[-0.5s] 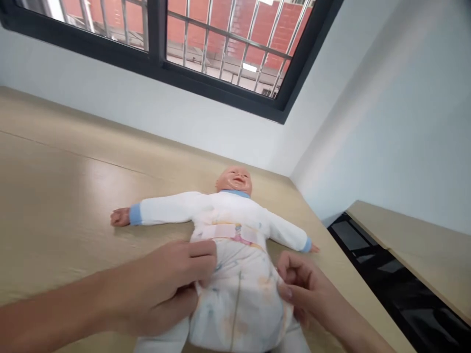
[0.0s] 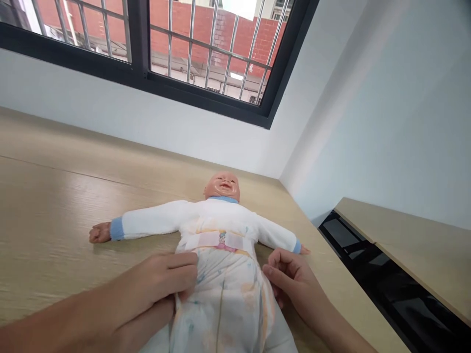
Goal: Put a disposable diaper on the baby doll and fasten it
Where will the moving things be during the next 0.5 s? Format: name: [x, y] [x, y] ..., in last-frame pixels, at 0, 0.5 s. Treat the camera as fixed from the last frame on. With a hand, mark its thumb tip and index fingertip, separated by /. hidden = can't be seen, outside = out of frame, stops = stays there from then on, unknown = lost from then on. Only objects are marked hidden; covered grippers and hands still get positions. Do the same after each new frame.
left hand: [175, 299]/[174, 311] [170, 290]/[178, 304]
right hand: [263, 265]/[272, 277] [249, 237]/[247, 231]

